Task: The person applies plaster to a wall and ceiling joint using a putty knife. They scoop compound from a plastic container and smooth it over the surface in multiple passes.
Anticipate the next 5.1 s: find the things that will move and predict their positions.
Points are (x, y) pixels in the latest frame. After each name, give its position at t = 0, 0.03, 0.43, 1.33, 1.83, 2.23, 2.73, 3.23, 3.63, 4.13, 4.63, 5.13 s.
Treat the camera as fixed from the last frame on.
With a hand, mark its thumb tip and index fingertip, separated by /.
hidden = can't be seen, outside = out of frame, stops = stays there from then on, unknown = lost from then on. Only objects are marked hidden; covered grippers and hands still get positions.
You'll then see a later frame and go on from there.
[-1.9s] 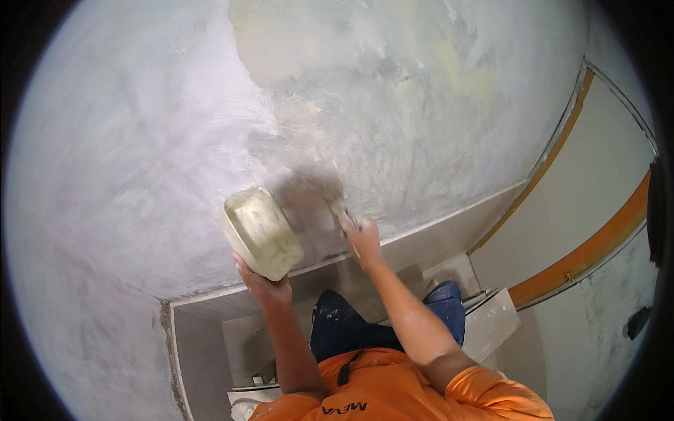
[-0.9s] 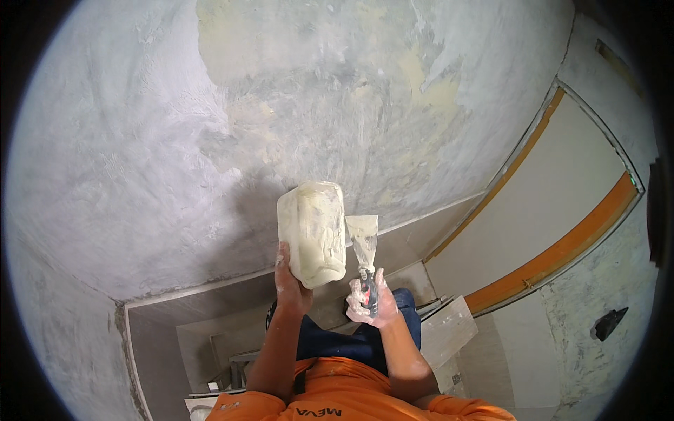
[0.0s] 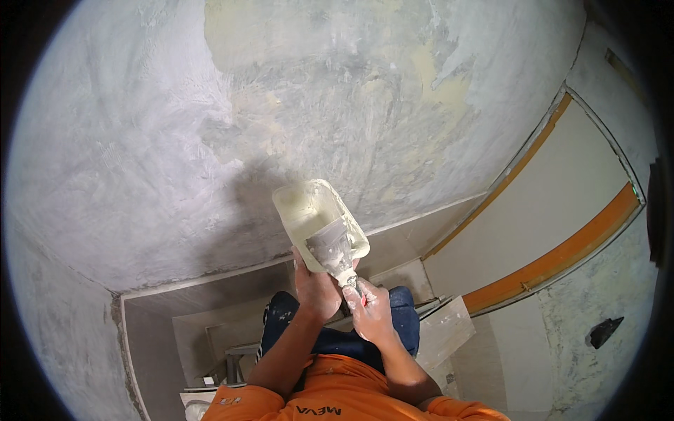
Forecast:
cream plastic plaster container: (318, 221) (320, 222) (312, 222) (313, 218) (303, 219) (306, 221) (322, 226) (300, 221) (256, 219) (216, 229) (214, 234) (216, 240)
metal putty knife: (337, 260) (337, 260) (352, 280) (372, 267) (364, 275) (367, 270) (354, 274) (349, 271) (357, 223) (285, 193) (305, 236) (287, 221)
left hand: (297, 250)/(324, 229) (298, 249)/(326, 229) (292, 244)/(316, 228) (286, 241)/(302, 226) (281, 241)/(295, 230) (279, 239)/(294, 226) (305, 239)/(307, 232) (287, 234)/(283, 227) (233, 237)/(245, 226) (193, 253)/(204, 239) (189, 261)/(201, 245) (197, 264)/(209, 249)
right hand: (345, 290)/(347, 292) (346, 289)/(349, 291) (360, 303)/(364, 307) (380, 299)/(379, 291) (382, 306)/(380, 297) (385, 298)/(387, 288) (371, 304)/(377, 298) (377, 285)/(377, 287) (362, 253)/(348, 254) (290, 216)/(290, 216) (308, 254)/(308, 262) (288, 238)/(291, 248)

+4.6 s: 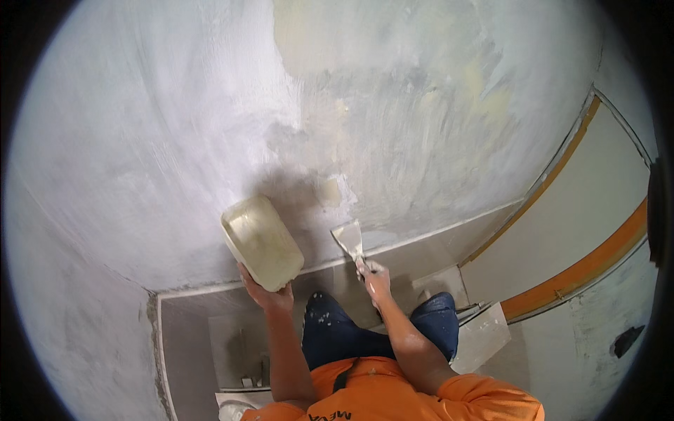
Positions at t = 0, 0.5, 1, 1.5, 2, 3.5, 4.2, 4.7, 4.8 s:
cream plastic plaster container: (262, 242) (264, 248) (264, 249) (263, 246) (260, 246) (322, 247) (317, 239) (329, 245) (335, 246)
metal putty knife: (352, 244) (334, 229) (329, 197) (353, 254) (352, 254) (367, 246) (375, 282) (393, 270) (388, 275)
left hand: (237, 268)/(248, 253) (244, 272)/(257, 257) (244, 271)/(255, 256) (242, 268)/(255, 252) (238, 268)/(250, 251) (291, 258)/(310, 246) (293, 257)/(310, 245) (306, 257)/(313, 246) (312, 257)/(317, 247)
right hand: (355, 262)/(355, 270) (336, 246)/(338, 256) (331, 223)/(329, 233) (358, 267)/(359, 282) (358, 264)/(361, 278) (394, 275)/(394, 262) (398, 305)/(394, 297) (420, 294)/(421, 279) (417, 297)/(417, 282)

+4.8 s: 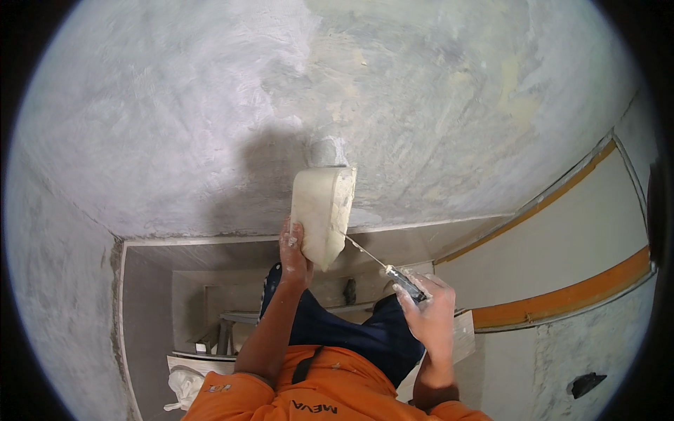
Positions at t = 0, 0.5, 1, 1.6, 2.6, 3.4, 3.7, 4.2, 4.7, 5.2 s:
cream plastic plaster container: (322, 215) (346, 225) (331, 219) (264, 210) (245, 207) (244, 206) (242, 207) (248, 205) (246, 203) (242, 204)
metal putty knife: (376, 260) (365, 272) (379, 242) (343, 211) (333, 197) (341, 221) (337, 205) (338, 234) (340, 168) (332, 179)
left hand: (295, 223)/(302, 212) (324, 226)/(326, 226) (305, 223)/(313, 222) (233, 225)/(247, 209) (216, 227)/(231, 213) (215, 224)/(226, 213) (214, 225)/(227, 215) (217, 221)/(232, 209) (215, 224)/(230, 211) (212, 223)/(226, 210)
right hand: (403, 291)/(406, 275) (391, 276)/(395, 263) (413, 251)/(404, 244) (355, 230)/(351, 222) (332, 215)/(329, 218) (339, 235)/(334, 241) (340, 226)/(336, 229) (342, 249)/(340, 256) (335, 197)/(335, 208) (337, 208)/(342, 218)

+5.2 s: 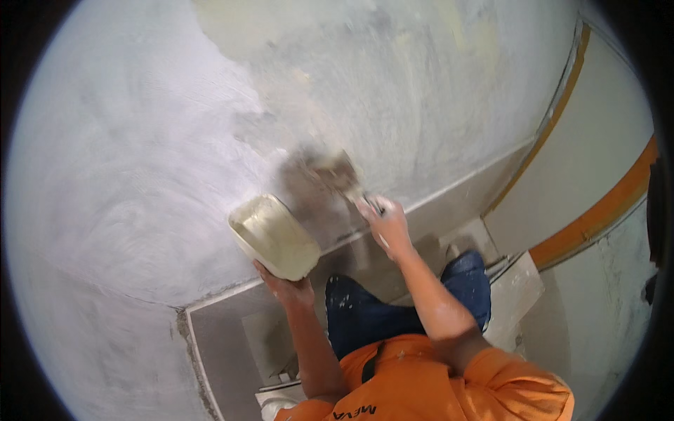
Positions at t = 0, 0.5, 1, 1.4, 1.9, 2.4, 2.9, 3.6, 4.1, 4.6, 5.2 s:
cream plastic plaster container: (274, 237) (282, 239) (306, 227) (302, 232) (325, 236) (400, 184) (410, 199) (397, 196) (411, 188) (398, 188) (395, 190)
metal putty knife: (344, 182) (369, 224) (375, 194) (363, 193) (391, 228) (456, 185) (452, 209) (457, 223) (434, 225) (443, 231) (433, 241)
left hand: (253, 263)/(262, 247) (260, 262)/(271, 244) (281, 251)/(297, 238) (281, 252)/(297, 239) (301, 250)/(314, 235) (362, 189)/(380, 180) (375, 206)/(393, 197) (365, 206)/(386, 192) (390, 207)/(405, 196) (373, 208)/(393, 194) (375, 208)/(390, 192)
right hand: (359, 206)/(368, 213) (381, 238)/(385, 244) (379, 214)/(379, 224) (376, 215)/(374, 224) (397, 242)/(393, 251) (462, 217)/(459, 211) (472, 238)/(467, 253) (473, 254)/(468, 255) (446, 264)/(450, 242) (464, 264)/(464, 249) (445, 267)/(438, 265)

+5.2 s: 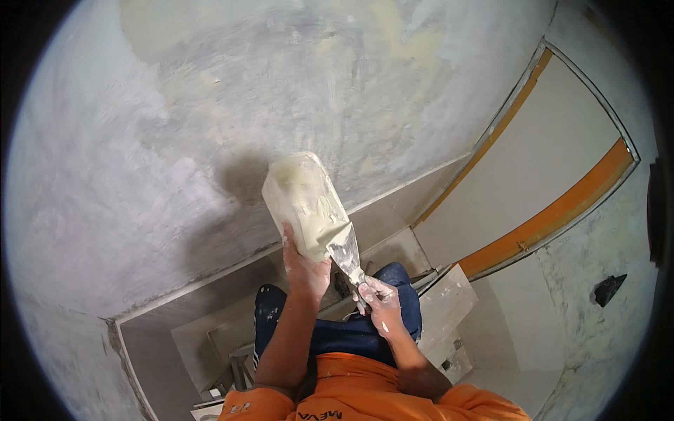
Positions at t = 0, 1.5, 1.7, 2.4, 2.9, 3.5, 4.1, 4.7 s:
cream plastic plaster container: (305, 205) (297, 205) (306, 206) (311, 206) (193, 230) (188, 263) (183, 265) (183, 270)
metal putty knife: (348, 258) (377, 250) (371, 247) (348, 261) (333, 251) (310, 226) (274, 229) (285, 225)
left hand: (283, 224)/(301, 208) (266, 229)/(287, 209) (279, 226)/(296, 210) (295, 221)/(294, 214) (188, 276)/(182, 261) (181, 295)/(182, 277) (173, 295)/(174, 277) (176, 294)/(181, 275)
right hand: (360, 285)/(353, 282) (398, 288)/(409, 265) (390, 287)/(396, 265) (368, 298)/(365, 281) (334, 274)/(335, 279) (301, 236)/(300, 238) (248, 256)/(255, 242) (279, 243)/(289, 238)

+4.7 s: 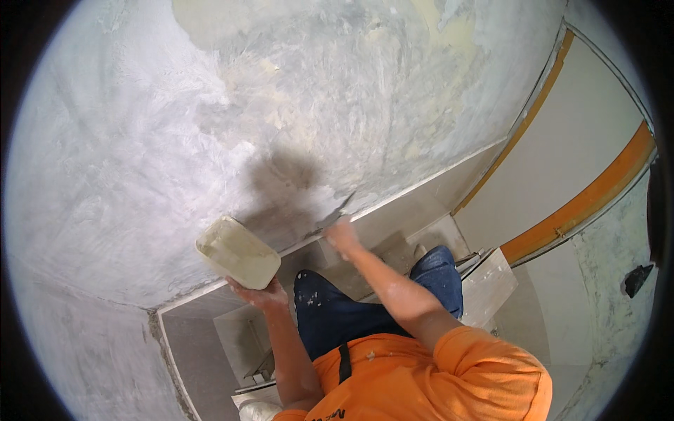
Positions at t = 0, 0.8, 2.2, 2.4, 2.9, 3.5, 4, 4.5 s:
cream plastic plaster container: (238, 253) (240, 250) (399, 200) (396, 202) (398, 204) (398, 201) (398, 204) (407, 208)
metal putty knife: (340, 208) (309, 208) (410, 234) (409, 239) (416, 237) (425, 207) (427, 207) (415, 220)
left hand: (230, 276)/(234, 257) (228, 277)/(234, 258) (376, 203)/(376, 200) (379, 204)/(376, 200) (370, 212)/(380, 204) (366, 211)/(389, 202) (366, 213)/(391, 203) (376, 211)/(391, 207)
right hand: (334, 226)/(344, 221) (296, 240)/(294, 234) (427, 253)/(422, 249) (427, 253)/(419, 260) (432, 240)/(420, 246) (447, 246)/(451, 224) (451, 245)/(454, 223) (428, 265)/(426, 240)

